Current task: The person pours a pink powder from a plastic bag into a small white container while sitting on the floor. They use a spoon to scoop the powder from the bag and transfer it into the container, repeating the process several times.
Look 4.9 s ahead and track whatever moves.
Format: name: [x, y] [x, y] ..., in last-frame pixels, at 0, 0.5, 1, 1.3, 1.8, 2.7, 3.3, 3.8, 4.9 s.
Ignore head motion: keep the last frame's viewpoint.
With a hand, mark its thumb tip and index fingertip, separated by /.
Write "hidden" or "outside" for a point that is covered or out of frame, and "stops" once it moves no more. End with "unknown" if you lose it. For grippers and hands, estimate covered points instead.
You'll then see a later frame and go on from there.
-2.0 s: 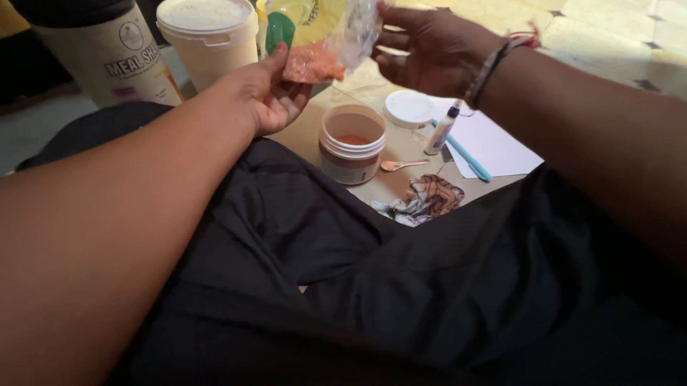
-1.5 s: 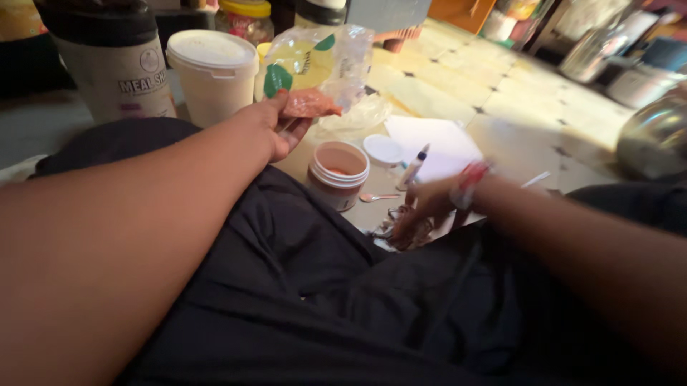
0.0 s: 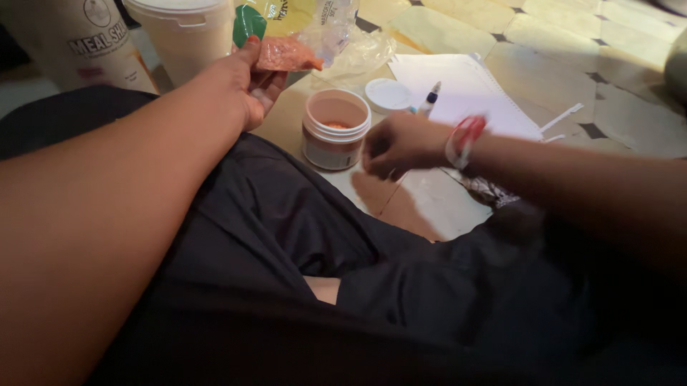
clear plastic bag of pink grains: [292, 30] [292, 39] [290, 38] [289, 24] [302, 21] [325, 25] [350, 42] [340, 44] [341, 45]
small open white jar: [335, 129] [335, 129] [335, 129] [335, 129] [336, 131] [345, 150] stops
left hand: [254, 37]/[262, 46] [255, 41]/[260, 50] [251, 42]/[257, 51] [248, 38]/[254, 46] [260, 38]/[265, 45] [281, 48]/[285, 47] [309, 65]/[311, 62] [306, 70]/[311, 72] [303, 62]/[309, 68]
right hand: [375, 171]/[380, 170] [363, 206]/[367, 203] [366, 204]/[370, 200] [369, 96]/[372, 102] [370, 114]/[364, 120] [380, 44]/[375, 71] [375, 65]/[380, 73] [369, 58]/[370, 70] [384, 156]/[394, 154]

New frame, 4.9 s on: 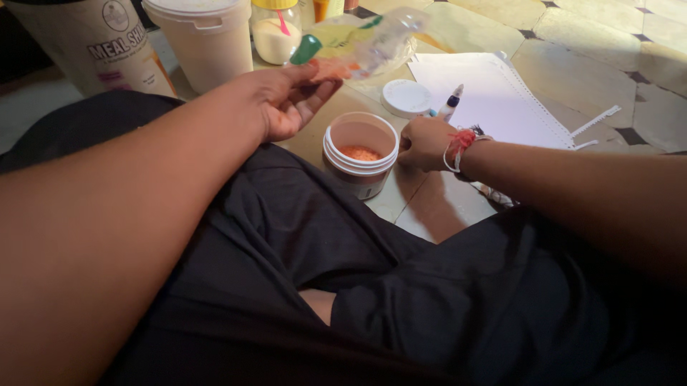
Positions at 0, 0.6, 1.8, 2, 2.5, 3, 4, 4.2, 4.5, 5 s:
clear plastic bag of pink grains: [354, 45] [338, 44] [303, 38] [292, 35] [295, 32] [295, 28] [295, 28] [287, 25] [276, 21] [319, 14]
small open white jar: [361, 154] [361, 154] [361, 154] [361, 154] [361, 154] [361, 154] [383, 77] [368, 99] [371, 164] [376, 156]
left hand: [315, 64]/[321, 71] [303, 60]/[312, 70] [280, 58]/[287, 63] [274, 55]/[280, 61] [273, 54]/[279, 59] [269, 51]/[271, 53] [273, 49]/[276, 52] [268, 42]/[271, 43] [260, 34]/[266, 38] [292, 19]/[297, 22]
right hand: [400, 159]/[410, 157] [396, 102]/[394, 109] [442, 107]/[440, 102] [427, 126]/[427, 121] [423, 132]/[431, 135] [404, 71]/[398, 82] [415, 59]/[418, 72] [404, 76]/[407, 88] [386, 133]/[398, 137] [343, 92]/[346, 101]

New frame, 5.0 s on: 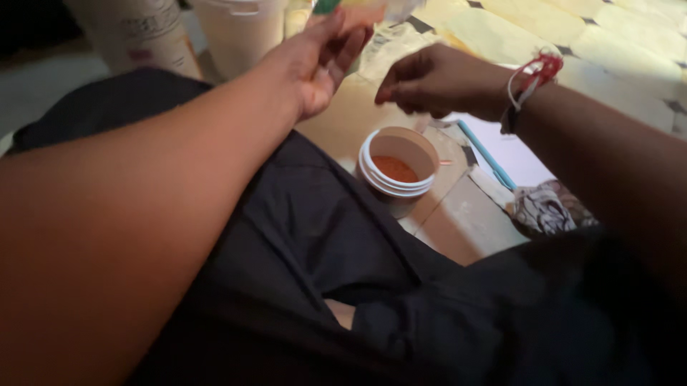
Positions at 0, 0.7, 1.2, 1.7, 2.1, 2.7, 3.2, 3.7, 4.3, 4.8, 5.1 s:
clear plastic bag of pink grains: [365, 10] outside outside outside outside [408, 23] [435, 42] [438, 42] [439, 39] [444, 41] [447, 38]
left hand: [337, 12]/[340, 16] outside outside unknown
right hand: [384, 97]/[384, 106] [291, 78]/[293, 76] [291, 76]/[292, 78] [287, 83]/[296, 80] [364, 51]/[367, 60] [500, 57]/[472, 90] [476, 83]/[470, 85] [466, 101]/[464, 93] [468, 99]/[460, 89] [466, 98]/[462, 91] [469, 93]/[466, 93]

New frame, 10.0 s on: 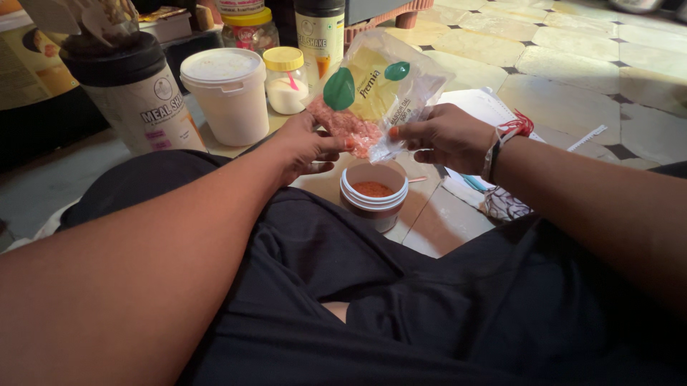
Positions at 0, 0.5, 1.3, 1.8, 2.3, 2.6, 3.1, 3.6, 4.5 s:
left hand: [350, 145]/[339, 127] [350, 144]/[340, 131] [351, 143]/[342, 130] [357, 141]/[323, 115] [359, 151]/[318, 87] [362, 152]/[313, 81] [355, 150]/[318, 92] [350, 148]/[323, 91] [353, 146]/[324, 90]
right hand: [394, 131]/[395, 134] [394, 131]/[393, 136] [392, 131]/[392, 133] [387, 134]/[385, 133] [388, 139]/[386, 135] [386, 138]/[385, 134] [391, 137]/[387, 138] [389, 141]/[386, 138] [386, 142]/[383, 140]

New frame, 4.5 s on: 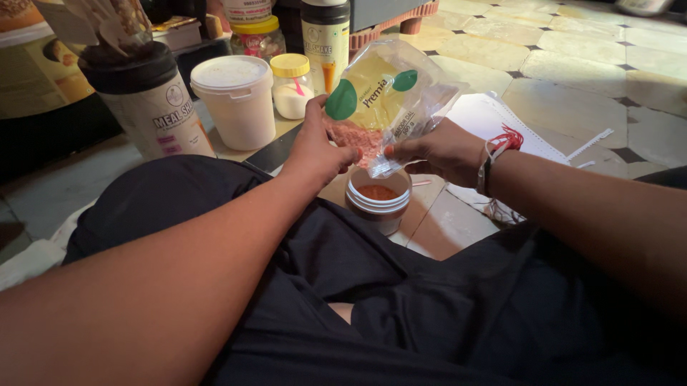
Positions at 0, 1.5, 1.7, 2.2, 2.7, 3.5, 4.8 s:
left hand: [358, 153]/[328, 98] [366, 163]/[331, 92] [364, 161]/[333, 91] [366, 159]/[335, 90] [366, 156]/[330, 90] [362, 148]/[360, 142] [361, 152]/[335, 121]

